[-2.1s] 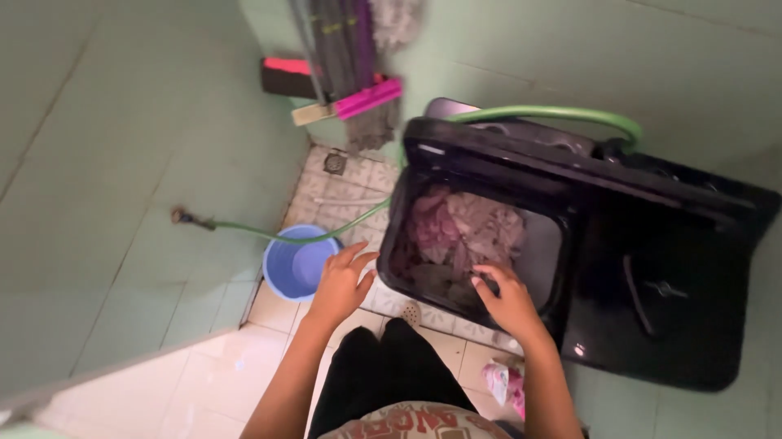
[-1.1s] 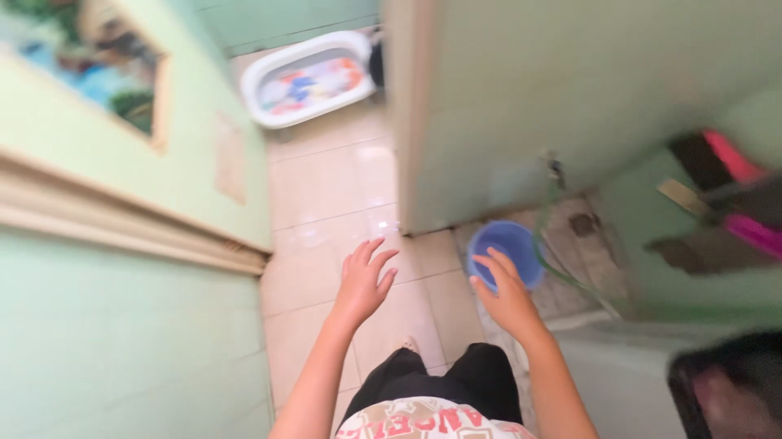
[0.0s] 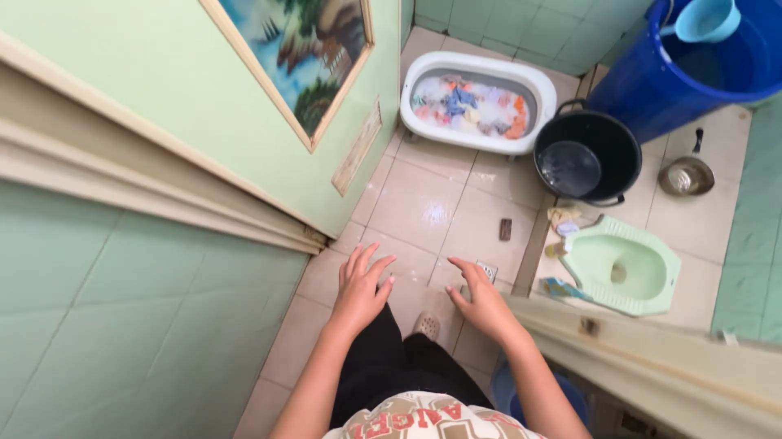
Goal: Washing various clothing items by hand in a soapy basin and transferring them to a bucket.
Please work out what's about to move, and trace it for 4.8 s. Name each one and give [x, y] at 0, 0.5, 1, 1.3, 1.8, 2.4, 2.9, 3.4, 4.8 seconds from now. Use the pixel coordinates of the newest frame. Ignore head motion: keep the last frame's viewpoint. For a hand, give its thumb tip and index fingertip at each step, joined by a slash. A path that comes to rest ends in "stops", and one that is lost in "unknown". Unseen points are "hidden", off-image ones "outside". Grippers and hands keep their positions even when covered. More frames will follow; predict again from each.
blue and cream garment: [461, 104] [461, 104] [461, 104] [461, 104] [461, 104] [461, 104] [468, 114] hidden [492, 67]
left hand: [393, 278]/[393, 256] [401, 155]/[409, 138] [466, 85]/[473, 68] [487, 59]/[492, 47] [497, 57]/[498, 52] [472, 120]/[476, 101] [456, 117]/[461, 103] [469, 100]/[471, 92] [479, 73]/[475, 65]
right hand: [448, 290]/[451, 259] [459, 167]/[475, 141] [514, 100]/[526, 80] [537, 56]/[548, 41] [520, 71]/[524, 70] [496, 117]/[502, 113] [466, 108]/[470, 101] [470, 105]/[474, 105] [506, 69]/[505, 62]

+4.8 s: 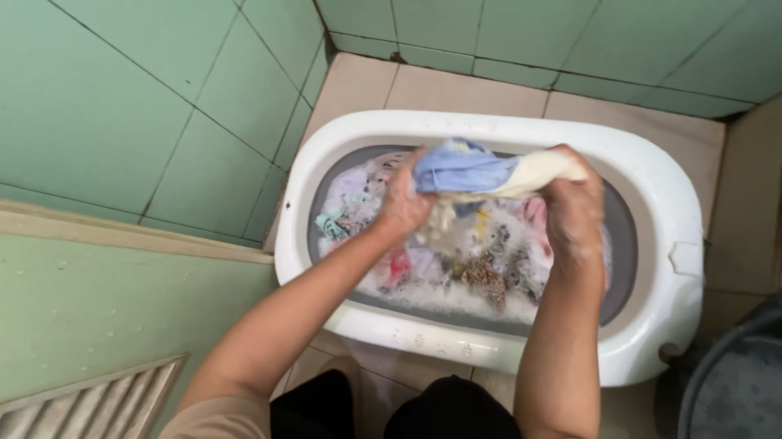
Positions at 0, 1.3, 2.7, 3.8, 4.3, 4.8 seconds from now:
blue and cream garment: [489, 173] [467, 229] [503, 231] [707, 366] stops
black bucket with handles: [733, 390] [733, 390] [733, 390] [733, 390] [733, 390] outside
left hand: [453, 184]/[442, 155] [474, 194]/[475, 190] [507, 178]/[519, 173] [664, 336]/[697, 317] [517, 273]/[522, 269] [624, 347]/[646, 341]
right hand: [538, 180]/[532, 157] [455, 257]/[466, 226] [473, 246]/[485, 219] outside [651, 306]/[748, 270] outside

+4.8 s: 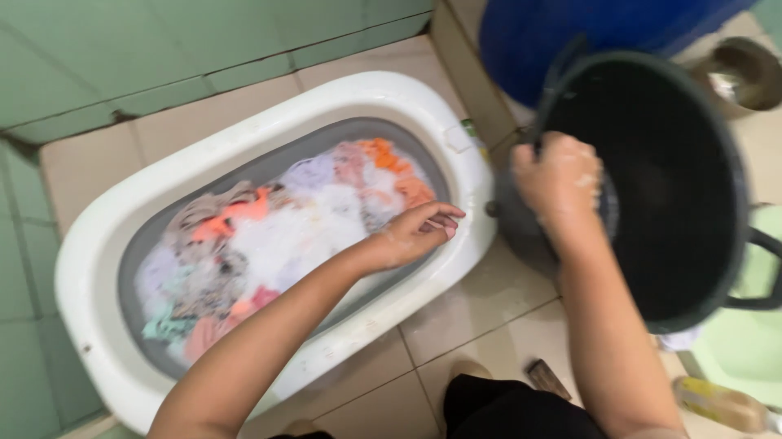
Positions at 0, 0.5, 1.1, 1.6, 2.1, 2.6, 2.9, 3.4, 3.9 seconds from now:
black bucket with handles: [635, 193] [596, 177] [560, 183] [530, 184] [607, 221] [639, 223] [649, 220] [657, 218] [649, 225]
left hand: [451, 233]/[461, 218] [460, 195]/[440, 149] [407, 186]/[381, 141] [393, 181]/[381, 130] [514, 147]/[517, 102] [550, 139]/[568, 114] [546, 136]/[554, 107] [535, 144]/[538, 113] [499, 191]/[492, 149]
right hand: [524, 146]/[543, 155] [428, 123]/[453, 131] [428, 235]/[440, 177] [635, 204]/[704, 150] [714, 291]/[741, 289] [718, 316]/[748, 342] [728, 303]/[753, 352] [729, 295]/[752, 346] [750, 280]/outside

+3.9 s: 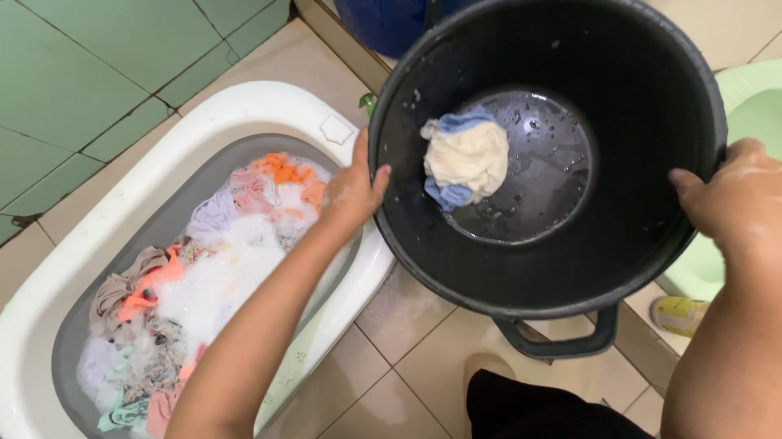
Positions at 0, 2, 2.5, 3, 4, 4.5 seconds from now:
black bucket with handles: [546, 156] hidden hidden [533, 328] [488, 368] [382, 362]
white and grey basin: [202, 274] [195, 299] [199, 294] [184, 308] [194, 304] [194, 304]
left hand: [385, 170]/[360, 128] [356, 290]/[388, 262] [347, 292]/[358, 250] [337, 344]/[345, 310] [364, 375]/[349, 363] [309, 402]/[304, 385]

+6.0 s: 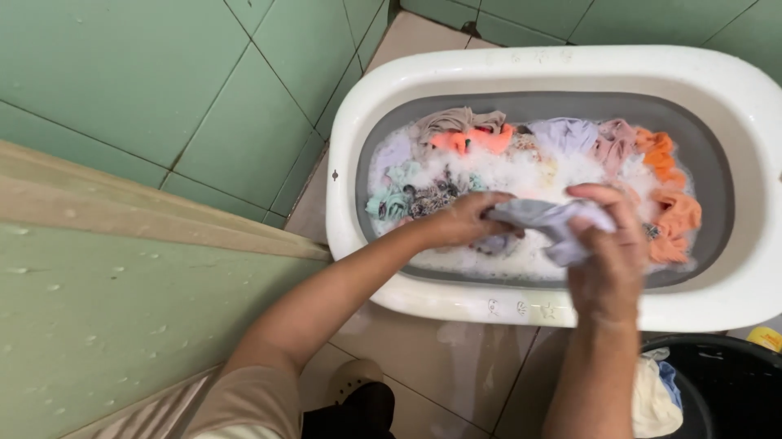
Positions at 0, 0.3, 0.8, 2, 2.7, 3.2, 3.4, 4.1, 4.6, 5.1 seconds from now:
small lavender garment: [556, 224] [506, 213] [494, 226] [517, 229] [485, 218] [497, 180] [491, 204] [491, 217] [509, 228] [684, 403]
left hand: [508, 238]/[524, 214] [507, 177]/[524, 168] [476, 173]/[490, 182] [494, 212]/[489, 214] [488, 199]/[494, 208] [465, 189]/[458, 182] [469, 206]/[464, 190] [489, 175]/[527, 186] [506, 201]/[527, 208] [722, 366]/[730, 371]
right hand: [570, 227]/[569, 198] [526, 230]/[536, 225] [521, 211]/[517, 219] [540, 187]/[526, 209] [525, 187]/[518, 215] [515, 193]/[532, 185] [498, 225]/[513, 219] [473, 217]/[501, 209] [531, 222]/[529, 214] [770, 406]/[740, 408]

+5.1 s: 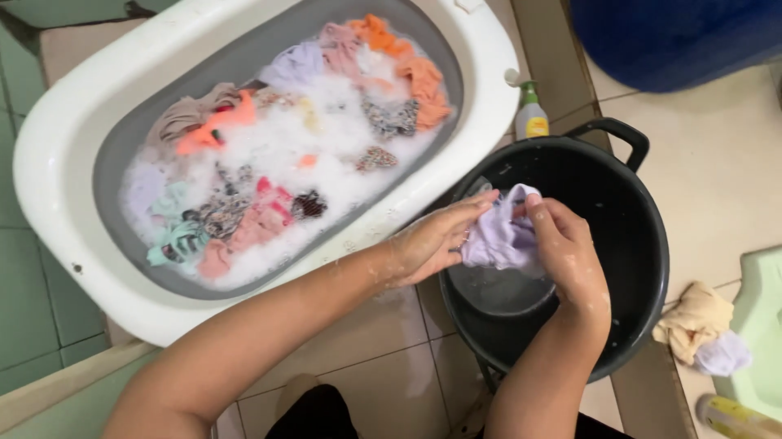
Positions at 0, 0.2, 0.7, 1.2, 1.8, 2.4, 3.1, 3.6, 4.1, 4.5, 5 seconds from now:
small lavender garment: [502, 232] [482, 274] stops
dark maroon garment: [309, 205] [309, 205] [298, 213] [281, 225] [277, 181] [289, 226] [275, 231] [478, 231] [482, 318] stops
bright pink garment: [274, 201] [274, 201] [274, 201] [274, 201] [274, 201] [274, 201] [274, 201] [274, 201] [274, 201] [272, 219] [261, 216]
left hand: [476, 203]/[496, 194] [429, 186]/[446, 181] [305, 221]/[297, 208] [244, 206]/[236, 199] [199, 169]/[244, 161] [255, 172]/[265, 200] [269, 177]/[272, 196] [435, 235]/[465, 211] [343, 169]/[355, 166] [270, 238]/[263, 206] [275, 246]/[269, 191]
right hand: [530, 200]/[523, 212] [542, 200]/[564, 190] [301, 226]/[305, 192] [273, 246]/[274, 194] [280, 188]/[262, 155] [264, 222]/[267, 202] [234, 255]/[245, 230] [512, 217]/[491, 188] [431, 207]/[429, 193] [284, 245]/[283, 212] [225, 212]/[256, 215]

